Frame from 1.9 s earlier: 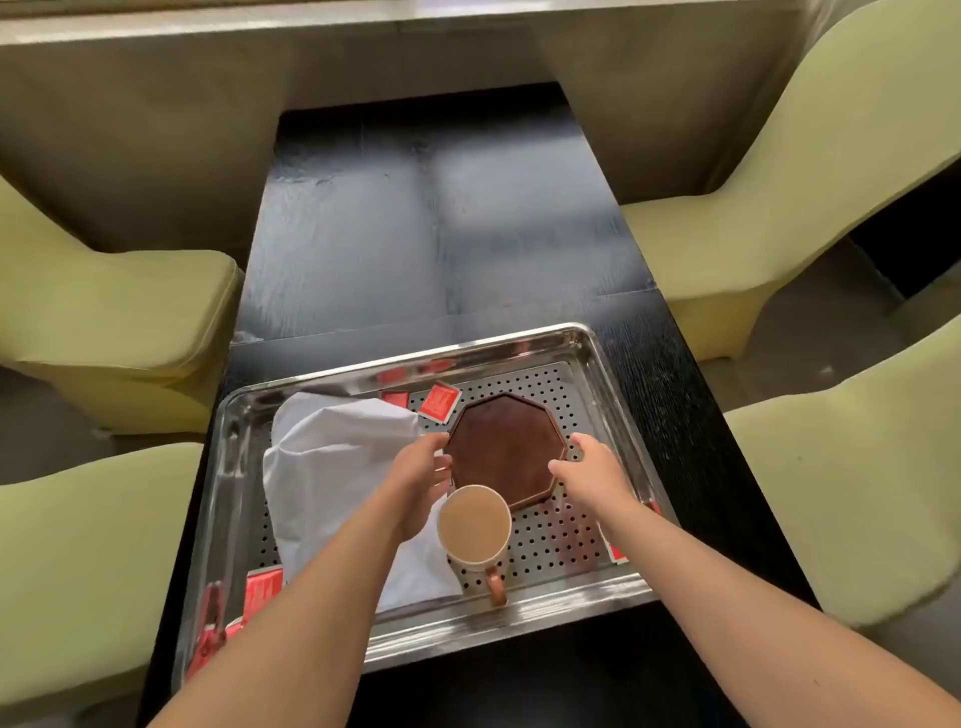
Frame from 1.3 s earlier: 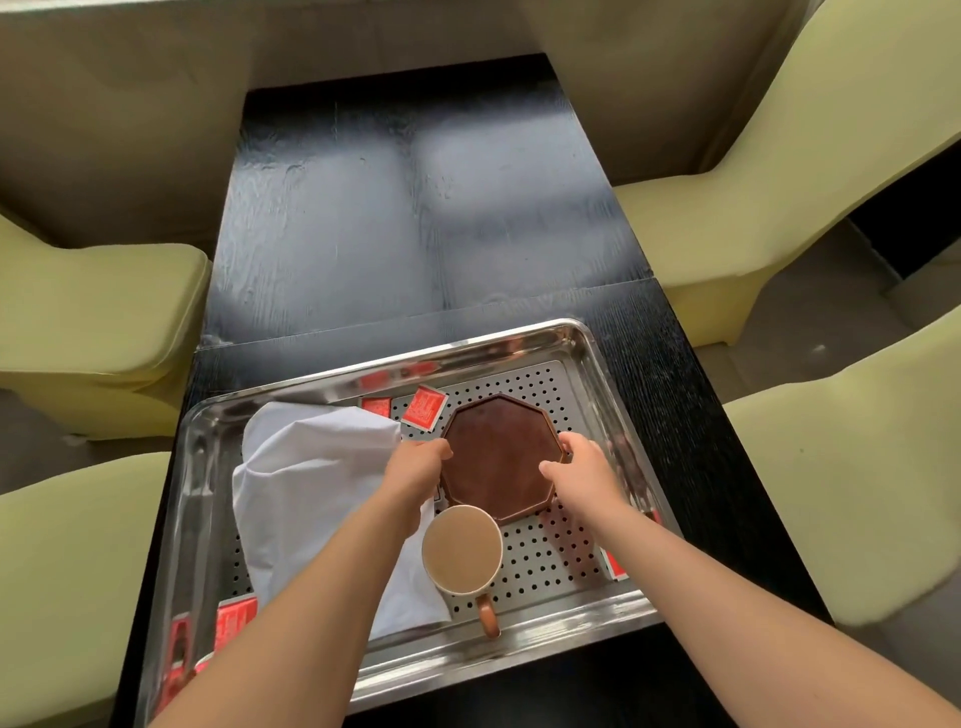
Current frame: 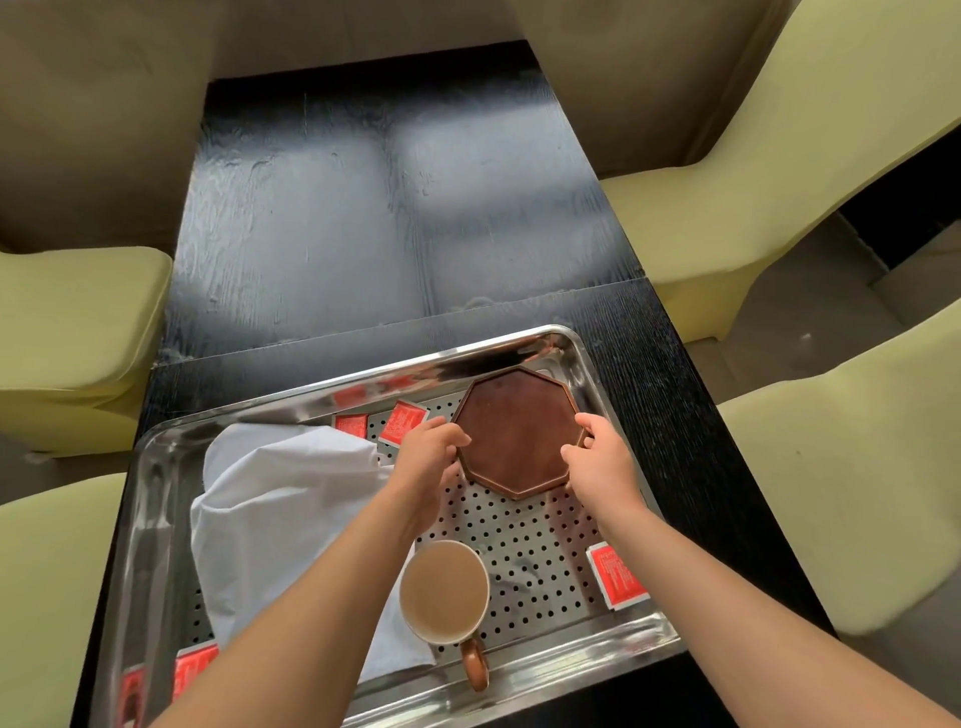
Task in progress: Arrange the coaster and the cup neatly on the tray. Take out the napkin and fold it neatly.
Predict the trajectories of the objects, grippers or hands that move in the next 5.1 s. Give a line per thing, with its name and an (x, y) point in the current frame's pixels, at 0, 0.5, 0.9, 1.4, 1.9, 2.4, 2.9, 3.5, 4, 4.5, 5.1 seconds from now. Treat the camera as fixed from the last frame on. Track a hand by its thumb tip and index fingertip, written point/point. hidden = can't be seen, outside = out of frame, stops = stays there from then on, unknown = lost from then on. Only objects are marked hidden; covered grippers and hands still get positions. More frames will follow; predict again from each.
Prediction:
beige cup with brown handle: (444, 591) (444, 591) (444, 591) (451, 586) (481, 514) (511, 406) (519, 408) stops
white cloth napkin: (293, 528) (293, 528) (293, 528) (293, 528) (293, 528) (293, 528) (293, 528) (293, 528) (322, 551) (312, 584) outside
left hand: (466, 451)/(470, 432) (440, 474)/(428, 447) (376, 549)/(377, 518) (384, 712)/(360, 656) (382, 708)/(362, 649) (383, 708)/(367, 655) (383, 708)/(365, 656) (274, 624)/(226, 619) (259, 591)/(271, 593) (177, 592)/(200, 586) outside
right hand: (571, 446)/(578, 410) (557, 496)/(557, 464) (502, 575)/(504, 554) (470, 671)/(491, 677) (501, 596)/(514, 619) (522, 456)/(526, 473) (529, 456)/(534, 471) (425, 581)/(428, 562) (422, 577)/(408, 567) (440, 551)/(402, 572) outside

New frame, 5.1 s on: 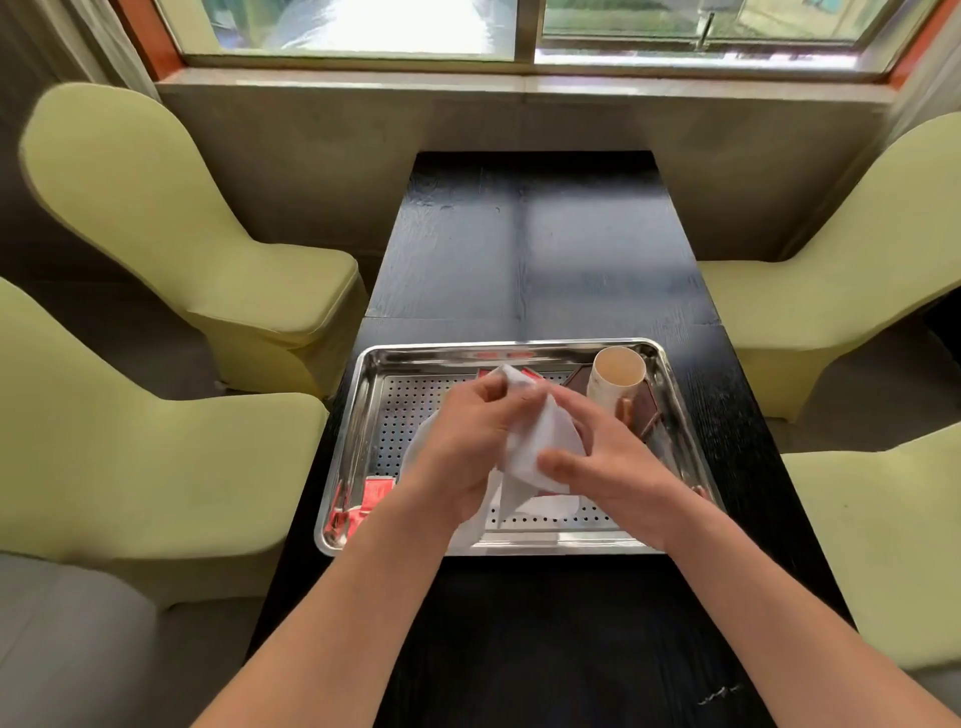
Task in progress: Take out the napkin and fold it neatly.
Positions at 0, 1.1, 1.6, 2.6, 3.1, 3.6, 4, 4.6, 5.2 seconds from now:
white cloth napkin: (526, 450) (555, 589) (563, 648) (483, 662) (494, 690) (486, 674) (486, 687) outside (473, 697)
left hand: (540, 385)/(551, 393) (412, 619)/(435, 597) (325, 656)/(350, 624) (305, 652)/(353, 664) outside outside/(324, 721) outside outside (302, 642)/(312, 656)
right hand: (526, 458)/(516, 394) (628, 543)/(622, 531) (740, 562)/(724, 535) outside outside outside outside outside (637, 632)/(634, 654)

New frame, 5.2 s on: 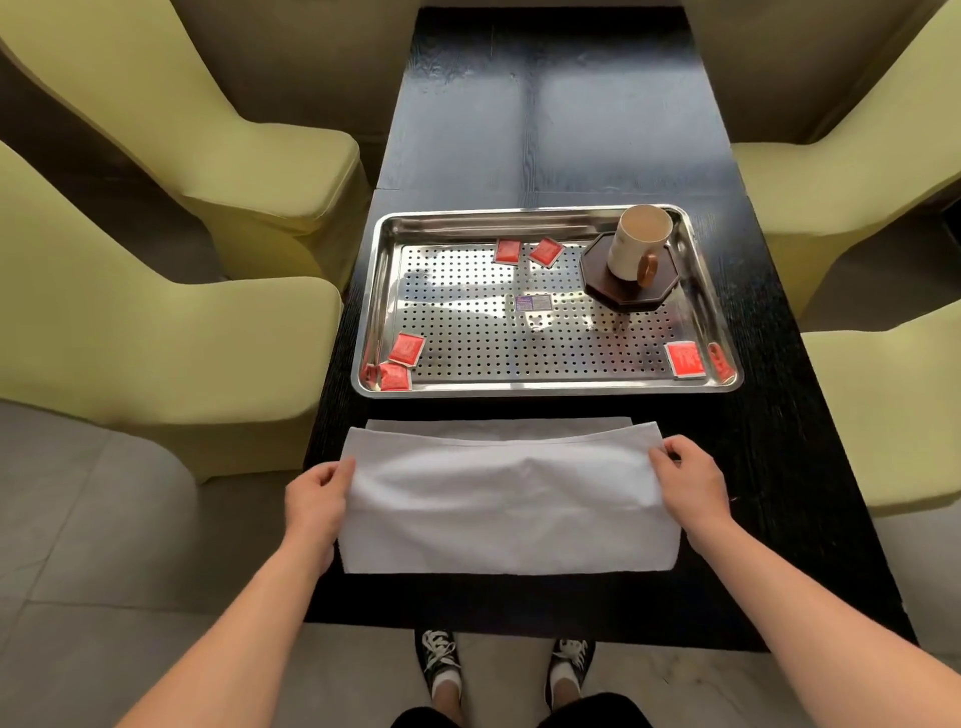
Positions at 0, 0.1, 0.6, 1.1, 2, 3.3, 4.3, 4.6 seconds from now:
white cloth napkin: (508, 500) (509, 499) (501, 492) (499, 489) (500, 490) (505, 527) stops
left hand: (352, 460)/(362, 472) (363, 468)/(367, 470) (363, 487)/(359, 479) (355, 473)/(356, 473) (358, 509)/(346, 506) (356, 509)/(341, 499) (359, 584)/(348, 575) (358, 568)/(356, 555)
right hand: (654, 448)/(650, 465) (650, 447)/(643, 455) (625, 459)/(631, 446) (628, 473)/(632, 462) (632, 506)/(648, 492) (646, 530)/(655, 516) (657, 594)/(672, 563) (590, 561)/(584, 543)

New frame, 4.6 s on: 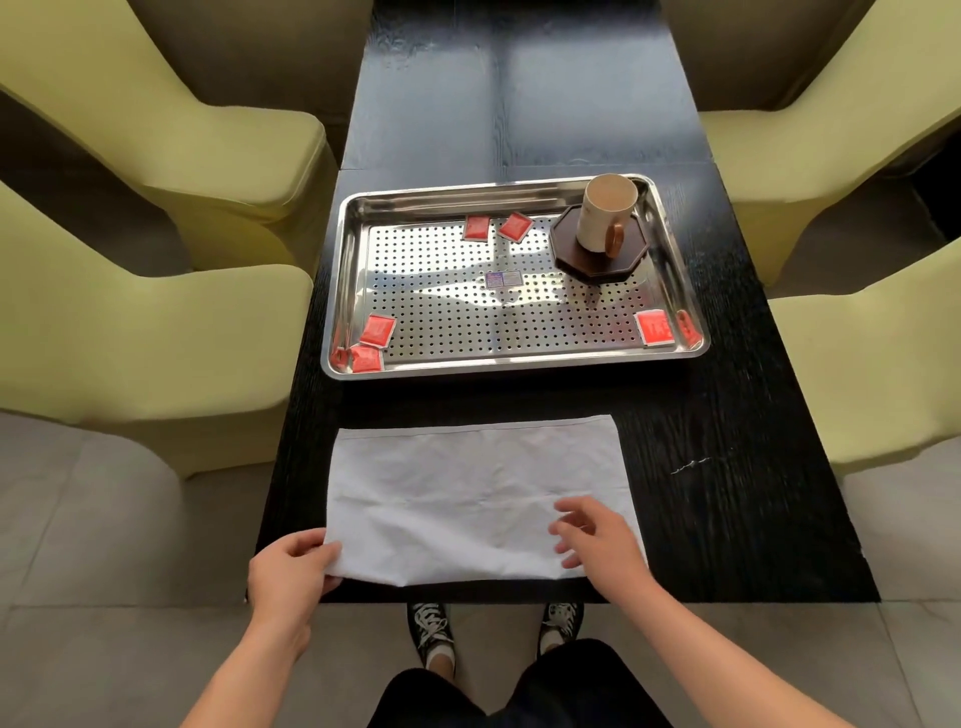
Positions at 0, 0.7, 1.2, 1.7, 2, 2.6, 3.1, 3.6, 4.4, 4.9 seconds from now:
white cloth napkin: (480, 501) (498, 498) (504, 498) (510, 513) (525, 488) (554, 507) (558, 506) (546, 508) (536, 501) (539, 495)
left hand: (334, 547)/(332, 534) (361, 536)/(375, 497) (376, 539)/(395, 493) (476, 539)/(486, 491) (553, 536)/(559, 503) (638, 549)/(645, 523) (517, 558)/(513, 530) (483, 554)/(478, 560) (465, 524)/(471, 526) (486, 525)/(479, 530)
right hand: (563, 527)/(557, 510) (482, 571)/(469, 546) (491, 546)/(476, 534) (466, 424)/(468, 434) (529, 430)/(531, 445) (597, 433)/(602, 441) (635, 461)/(636, 454) (611, 529)/(626, 523) (589, 508)/(589, 501) (587, 503)/(587, 496)

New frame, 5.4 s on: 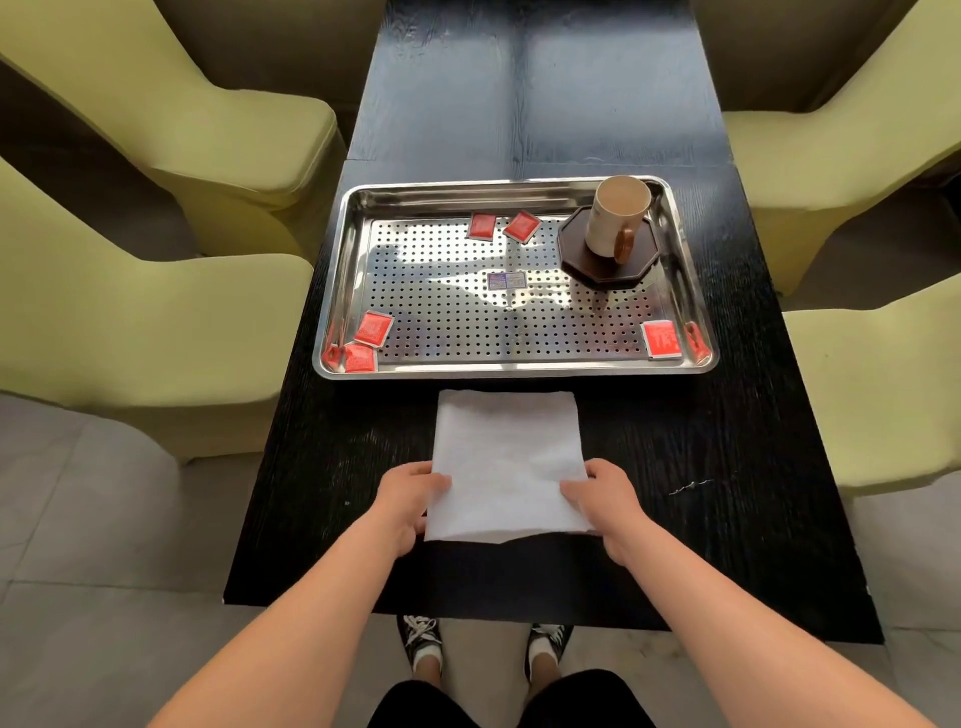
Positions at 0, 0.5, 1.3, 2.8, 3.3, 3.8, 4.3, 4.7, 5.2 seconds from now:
white cloth napkin: (508, 465) (508, 491) (511, 486) (518, 497) stops
left hand: (447, 483)/(448, 466) (428, 571)/(433, 529) (447, 530)/(453, 529) (447, 485)/(446, 490) (480, 530)/(485, 480) (501, 552)/(492, 488) (489, 550)/(484, 500) (470, 524)/(450, 491) (455, 517)/(455, 507)
right hand: (566, 488)/(564, 481) (584, 544)/(585, 508) (590, 526)/(578, 519) (586, 463)/(589, 479) (583, 479)/(577, 464) (571, 491)/(570, 477) (558, 461)/(558, 445) (588, 510)/(576, 504) (574, 513)/(569, 485)

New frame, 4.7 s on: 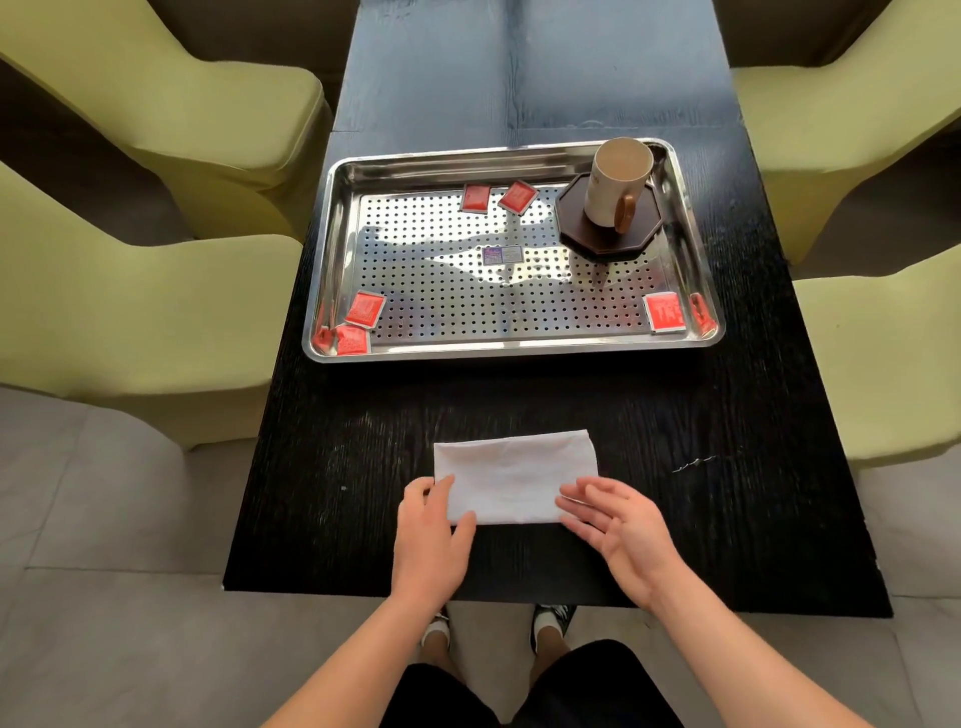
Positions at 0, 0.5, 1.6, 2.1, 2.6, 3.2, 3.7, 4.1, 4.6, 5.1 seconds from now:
white cloth napkin: (515, 477) (515, 477) (543, 471) (557, 465) (568, 476) (569, 475) (566, 482) (563, 475) (540, 397) (478, 286)
left hand: (468, 507)/(447, 473) (453, 500)/(453, 489) (527, 487)/(524, 457) (605, 500)/(590, 470) (552, 501)/(541, 473) (567, 510)/(562, 478) (547, 505)/(525, 476) (555, 510)/(547, 482) (447, 421)/(428, 386) (428, 368)/(419, 349)
right hand: (589, 489)/(577, 484) (574, 493)/(569, 465) (547, 480)/(542, 450) (579, 444)/(575, 435) (596, 469)/(620, 447) (594, 499)/(600, 486) (601, 501)/(610, 486) (596, 491)/(610, 473) (573, 419)/(572, 398) (507, 309)/(510, 294)

